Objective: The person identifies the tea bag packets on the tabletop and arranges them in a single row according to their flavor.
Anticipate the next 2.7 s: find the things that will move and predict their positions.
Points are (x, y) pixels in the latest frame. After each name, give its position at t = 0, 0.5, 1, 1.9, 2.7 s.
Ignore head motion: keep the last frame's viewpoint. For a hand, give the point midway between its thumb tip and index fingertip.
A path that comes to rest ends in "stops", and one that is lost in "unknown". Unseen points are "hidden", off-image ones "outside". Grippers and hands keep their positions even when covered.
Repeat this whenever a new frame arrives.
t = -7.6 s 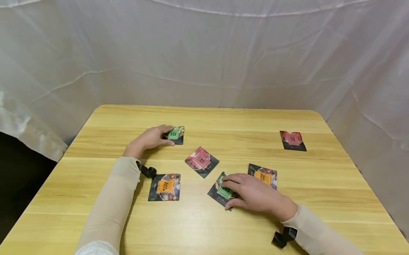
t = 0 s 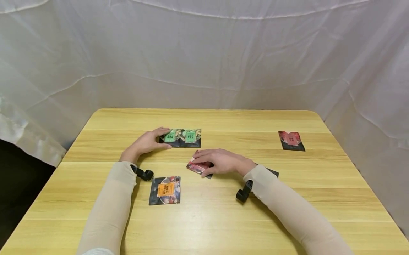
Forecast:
red tea bag packet: (205, 164) (208, 164) (215, 159) (223, 146) (220, 138)

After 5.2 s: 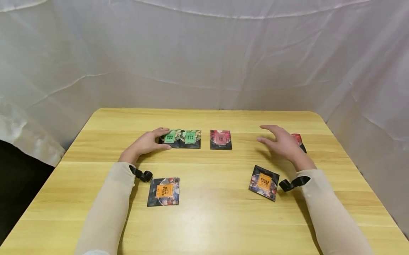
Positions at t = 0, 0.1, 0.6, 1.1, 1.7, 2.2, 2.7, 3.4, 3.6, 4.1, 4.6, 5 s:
red tea bag packet: (295, 142) (295, 142) (295, 142) (292, 143) (293, 142) (291, 142) (283, 143) (268, 143) (265, 142) (255, 142) (245, 141) (242, 141)
right hand: (260, 132) (264, 131) (283, 132) (288, 137) (287, 140) (285, 141) (277, 142) (263, 142) (259, 141) (249, 141) (239, 139) (235, 139)

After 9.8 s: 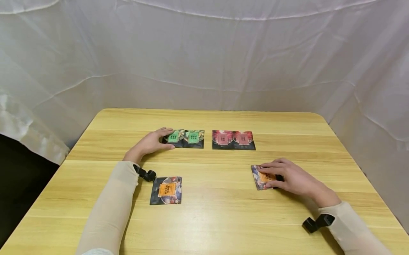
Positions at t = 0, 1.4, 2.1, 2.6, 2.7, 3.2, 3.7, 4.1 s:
orange tea bag packet: (268, 176) (278, 166) (275, 150) (272, 143) stops
right hand: (263, 177) (275, 162) (272, 147) (270, 138) stops

